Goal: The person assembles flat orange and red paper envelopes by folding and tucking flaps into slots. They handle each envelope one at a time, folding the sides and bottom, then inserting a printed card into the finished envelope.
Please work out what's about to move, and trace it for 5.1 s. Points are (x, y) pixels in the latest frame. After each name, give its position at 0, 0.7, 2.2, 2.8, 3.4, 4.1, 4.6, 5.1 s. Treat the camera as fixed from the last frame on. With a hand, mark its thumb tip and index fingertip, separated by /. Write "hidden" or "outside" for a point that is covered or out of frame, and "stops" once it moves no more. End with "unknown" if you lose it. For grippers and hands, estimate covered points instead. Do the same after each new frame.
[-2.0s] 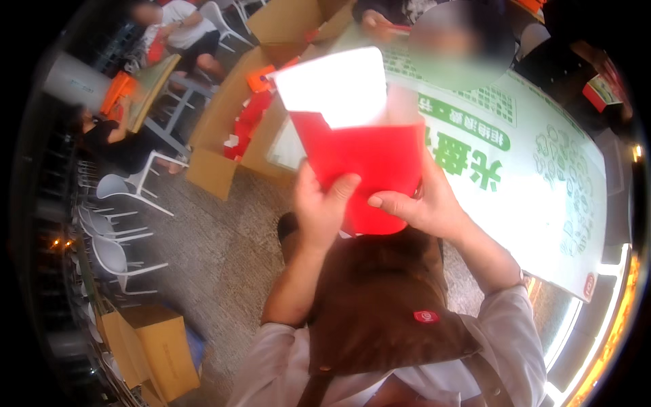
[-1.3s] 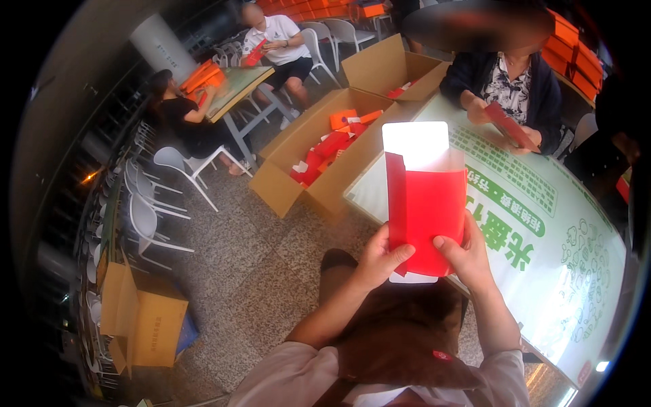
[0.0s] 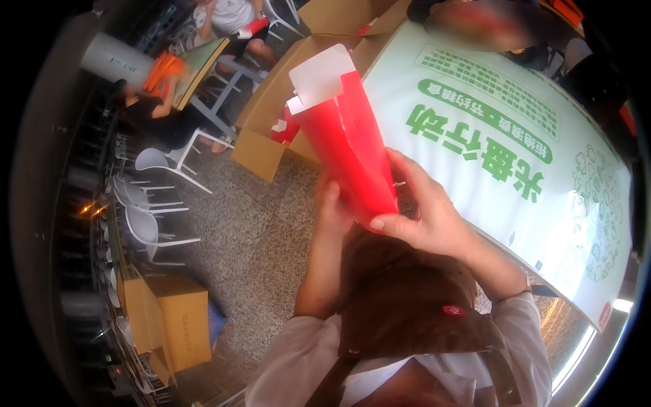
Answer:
red paper box with white flaps: (347, 148) (369, 157) (395, 140) (395, 160) (382, 149) (400, 160) (400, 183) (395, 219)
left hand: (330, 181)/(346, 151) (358, 187)/(346, 163) (385, 182)/(386, 171) (383, 190)/(383, 175) (385, 175)/(361, 133) (393, 166)/(343, 122) (382, 176)/(331, 128) (367, 195)/(356, 172)
right hand: (377, 225)/(388, 151) (385, 154)/(390, 131) (424, 146)/(413, 141) (420, 143)/(412, 129) (406, 153)/(410, 98) (440, 122)/(436, 81) (429, 144)/(423, 102) (413, 182)/(413, 172)

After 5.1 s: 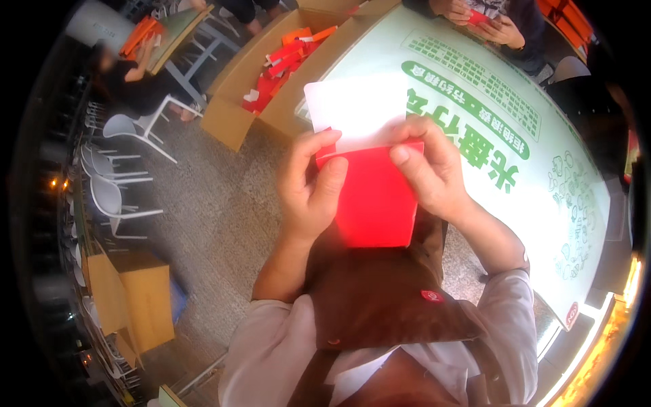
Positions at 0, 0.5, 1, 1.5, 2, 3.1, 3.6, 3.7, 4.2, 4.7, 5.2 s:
red paper box with white flaps: (371, 188) (363, 211) (375, 204) (384, 205) (386, 189) (387, 197) (371, 186) (370, 190) (367, 200) (363, 203) (358, 201)
left hand: (343, 160)/(333, 136) (338, 184)/(327, 189) (333, 160)/(315, 126) (350, 135)/(362, 128) (369, 130)/(373, 129) (339, 131)/(346, 124) (343, 175)/(331, 130) (345, 178)/(329, 132) (351, 181)/(334, 134) (348, 182)/(335, 140) (337, 177)/(326, 143)
right hand: (393, 151)/(394, 142) (380, 179)/(388, 174) (395, 122)/(390, 121) (402, 124)/(391, 131) (399, 128)/(398, 132) (395, 120)/(389, 111) (409, 111)/(398, 105) (414, 112)/(399, 110) (392, 147)/(371, 138) (387, 158)/(367, 149) (381, 166)/(368, 141)

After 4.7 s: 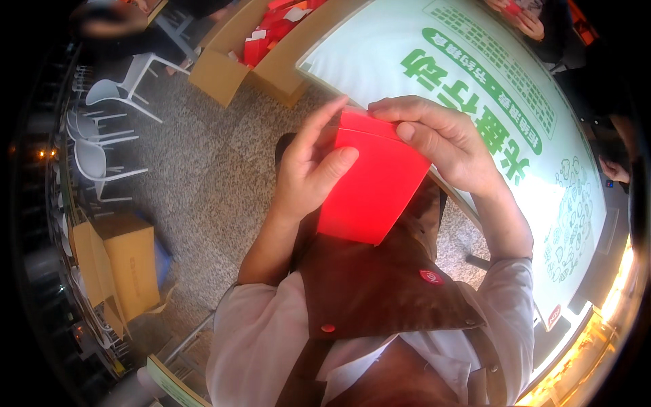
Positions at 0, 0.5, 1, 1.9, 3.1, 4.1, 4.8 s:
red paper box with white flaps: (370, 178) (365, 174) (359, 157) (364, 152) (356, 171) stops
left hand: (354, 152)/(343, 101) (342, 144)/(332, 103) (334, 140)/(316, 97) (346, 143)/(319, 98) (337, 159)/(320, 120) (338, 154)/(322, 118) (330, 156)/(316, 123)
right hand: (405, 130)/(382, 116) (397, 138)/(384, 107) (430, 101)/(424, 102) (420, 99)/(413, 103) (404, 119)/(403, 128) (408, 119)/(409, 123) (405, 127)/(402, 126)

